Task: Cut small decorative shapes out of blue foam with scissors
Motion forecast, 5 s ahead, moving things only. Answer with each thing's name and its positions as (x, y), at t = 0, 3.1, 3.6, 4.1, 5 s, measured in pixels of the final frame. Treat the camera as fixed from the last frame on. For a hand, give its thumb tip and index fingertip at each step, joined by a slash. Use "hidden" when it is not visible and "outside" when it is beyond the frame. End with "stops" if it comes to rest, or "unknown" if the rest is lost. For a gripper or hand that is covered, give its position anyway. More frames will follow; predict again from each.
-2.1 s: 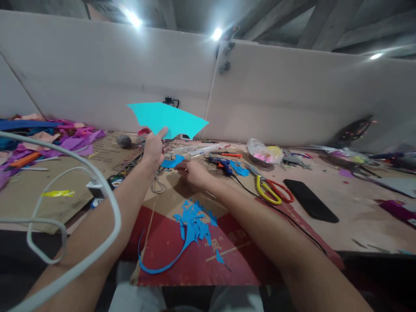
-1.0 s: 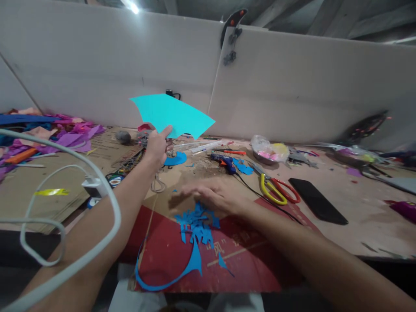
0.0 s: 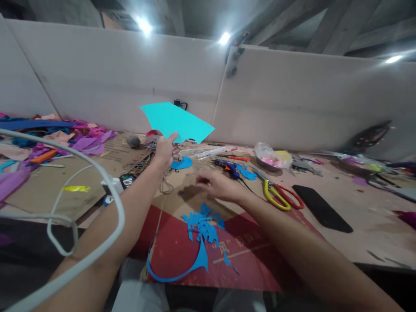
turquoise foam sheet: (176, 122) (185, 128) (183, 129) (183, 131) (185, 140)
left hand: (182, 128)/(169, 137) (190, 134)/(176, 141) (188, 134)/(174, 141) (186, 138)/(177, 144) (187, 143)/(179, 149)
right hand: (200, 195)/(197, 196) (204, 168)/(202, 169) (194, 167)/(196, 162) (210, 188)/(202, 187) (202, 165)/(204, 161)

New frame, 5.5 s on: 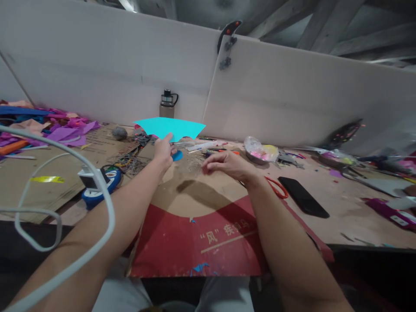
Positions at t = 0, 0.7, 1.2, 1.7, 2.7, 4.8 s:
turquoise foam sheet: (170, 128) (173, 130) (175, 129) (175, 129) (188, 129) (175, 189)
left hand: (172, 133)/(165, 140) (175, 133)/(167, 140) (175, 133)/(169, 139) (175, 133)/(169, 139) (188, 131)/(176, 139) (208, 160)/(209, 148)
right hand: (206, 168)/(201, 171) (207, 159)/(203, 167) (206, 183)/(195, 192) (211, 170)/(206, 171) unknown

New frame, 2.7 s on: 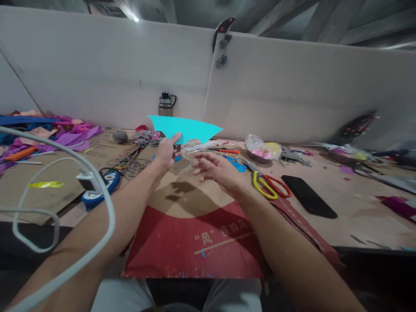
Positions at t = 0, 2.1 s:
turquoise foam sheet: (184, 130) (173, 189)
left hand: (183, 132)/(172, 141) (205, 160)/(206, 148)

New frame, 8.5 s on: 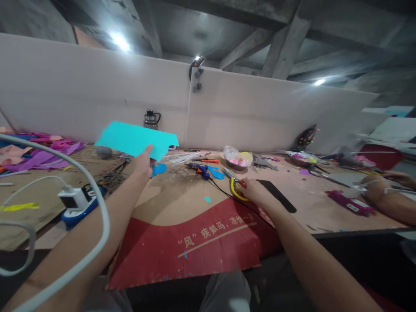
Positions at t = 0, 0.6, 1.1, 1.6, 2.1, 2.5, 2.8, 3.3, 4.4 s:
turquoise foam sheet: hidden (128, 129) (143, 136) (148, 132) (152, 133) (159, 135) (159, 137) stops
scissors with yellow and red handles: (237, 185) (242, 162) (193, 169) (189, 171) (190, 170) (192, 168) stops
right hand: (239, 186)/(241, 184) (231, 166)/(232, 157) (183, 164)/(185, 161) (181, 167)/(183, 173) (182, 165)/(184, 172) (187, 161)/(185, 169) (189, 161)/(185, 169) (188, 160)/(186, 167) (188, 160)/(189, 169)

